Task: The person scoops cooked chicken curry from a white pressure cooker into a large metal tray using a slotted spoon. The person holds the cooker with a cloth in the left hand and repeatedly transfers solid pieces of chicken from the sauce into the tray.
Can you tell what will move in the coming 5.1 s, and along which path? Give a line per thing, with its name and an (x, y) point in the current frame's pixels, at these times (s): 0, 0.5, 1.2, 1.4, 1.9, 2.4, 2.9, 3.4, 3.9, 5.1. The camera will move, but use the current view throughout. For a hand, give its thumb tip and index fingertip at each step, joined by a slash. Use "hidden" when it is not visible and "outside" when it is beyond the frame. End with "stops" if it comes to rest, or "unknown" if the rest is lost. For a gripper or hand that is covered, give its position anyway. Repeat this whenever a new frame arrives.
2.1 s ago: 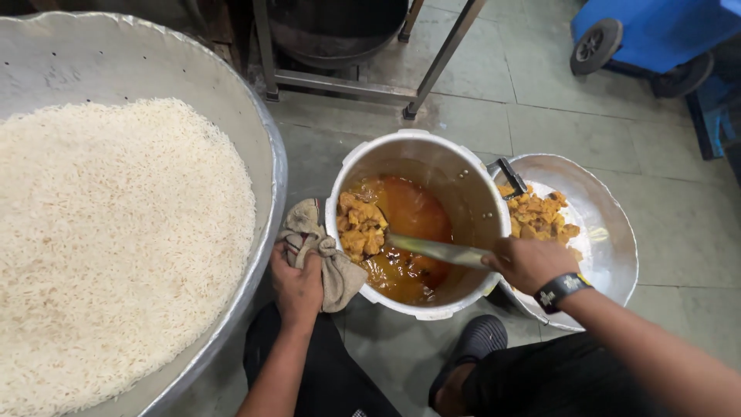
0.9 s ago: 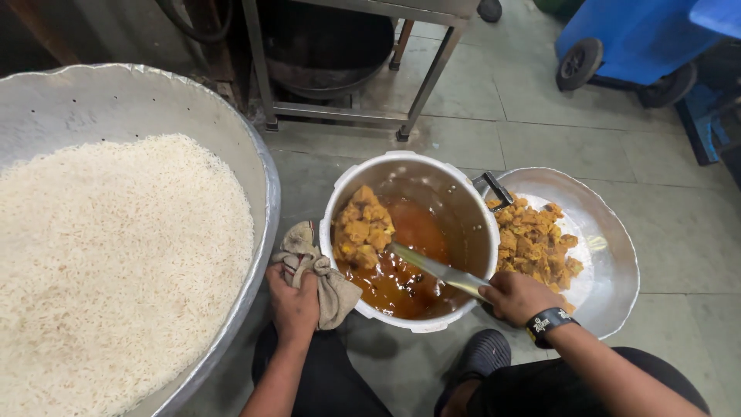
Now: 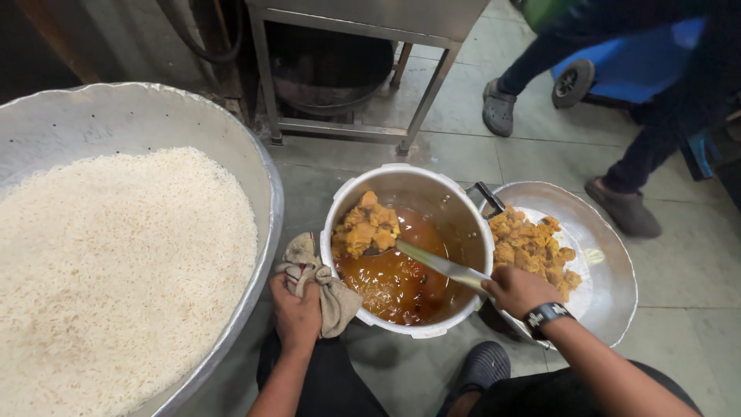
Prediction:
long metal slotted spoon: (426, 258) (430, 259) (435, 256) (438, 257) (445, 266) (448, 269) (448, 267) (448, 259) stops
scoop of chicken pieces: (367, 225) (372, 220) (379, 213) (383, 213) (392, 214) (396, 211) (401, 210) stops
right hand: (485, 282)/(494, 289) (491, 286)/(500, 297) (494, 287)/(502, 296) (499, 292)/(508, 299) (506, 312)/(510, 316) (507, 319)/(512, 329) (505, 317)/(511, 330) (507, 303)/(514, 315) (509, 293)/(515, 308) (510, 291)/(516, 307)

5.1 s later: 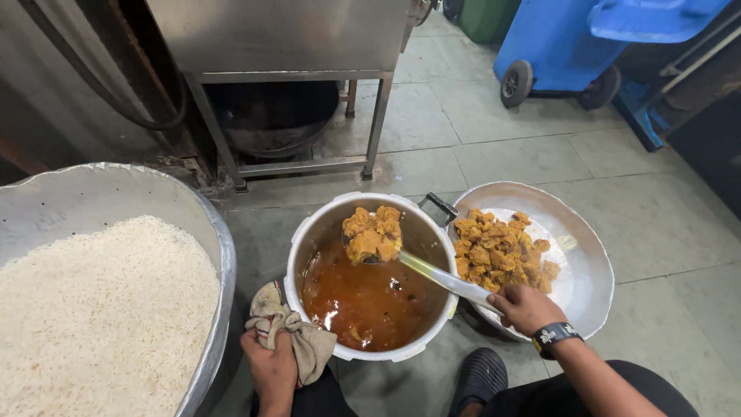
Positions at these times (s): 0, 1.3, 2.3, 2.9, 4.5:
long metal slotted spoon: (428, 271) (447, 279) (448, 286) (455, 290) (498, 289)
scoop of chicken pieces: (373, 234) (393, 236) (394, 235) (399, 237) (459, 235)
left hand: (282, 329)/(263, 328) (286, 328)/(266, 329) (289, 335)/(259, 330) (375, 280)/(370, 255) (518, 207)/(480, 197)
right hand: (490, 296)/(500, 311) (510, 319)/(518, 332) (506, 332)/(514, 346) (512, 339)/(518, 353) (549, 359)/(550, 371)

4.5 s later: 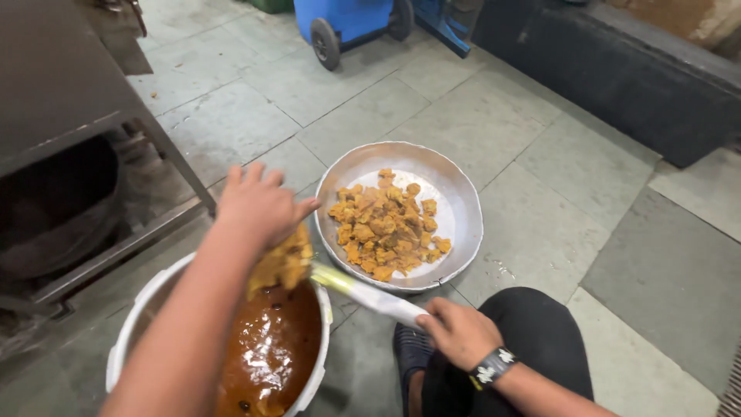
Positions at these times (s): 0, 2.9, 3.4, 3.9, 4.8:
long metal slotted spoon: (345, 285) (276, 385) (276, 385) (276, 385) (280, 288)
white pressure cooker: (232, 342) (232, 342) (232, 342) (215, 364) (233, 369)
right hand: (420, 317)/(429, 323) (340, 298)/(334, 291) (353, 306)/(348, 294) (384, 234)/(384, 227) (275, 315)/(277, 304)

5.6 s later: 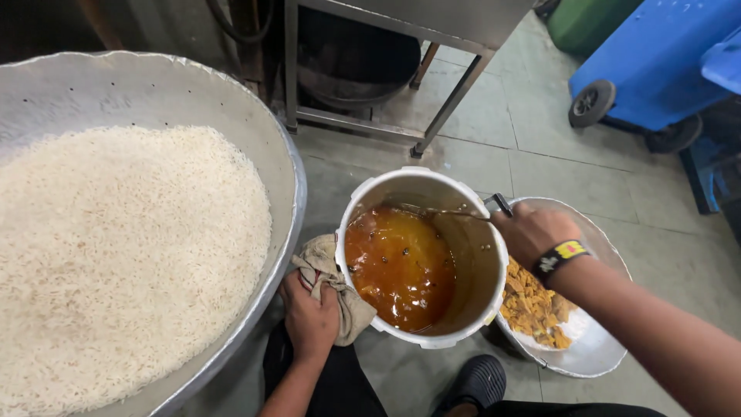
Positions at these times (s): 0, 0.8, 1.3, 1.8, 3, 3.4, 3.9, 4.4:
long metal slotted spoon: (446, 212) (456, 233) (445, 258) (415, 267) (428, 272) (432, 283) (443, 302) (445, 303)
smaller scoop of chicken pieces: hidden hidden hidden (382, 295) (376, 227) (384, 227) (397, 234) (400, 231)
right hand: (509, 227)/(502, 221) (485, 248)/(493, 245) (479, 266)/(485, 259) (446, 269)/(458, 270) (503, 314)/(510, 320) (504, 338)/(510, 349) (508, 365)/(514, 377) (508, 377)/(513, 385)

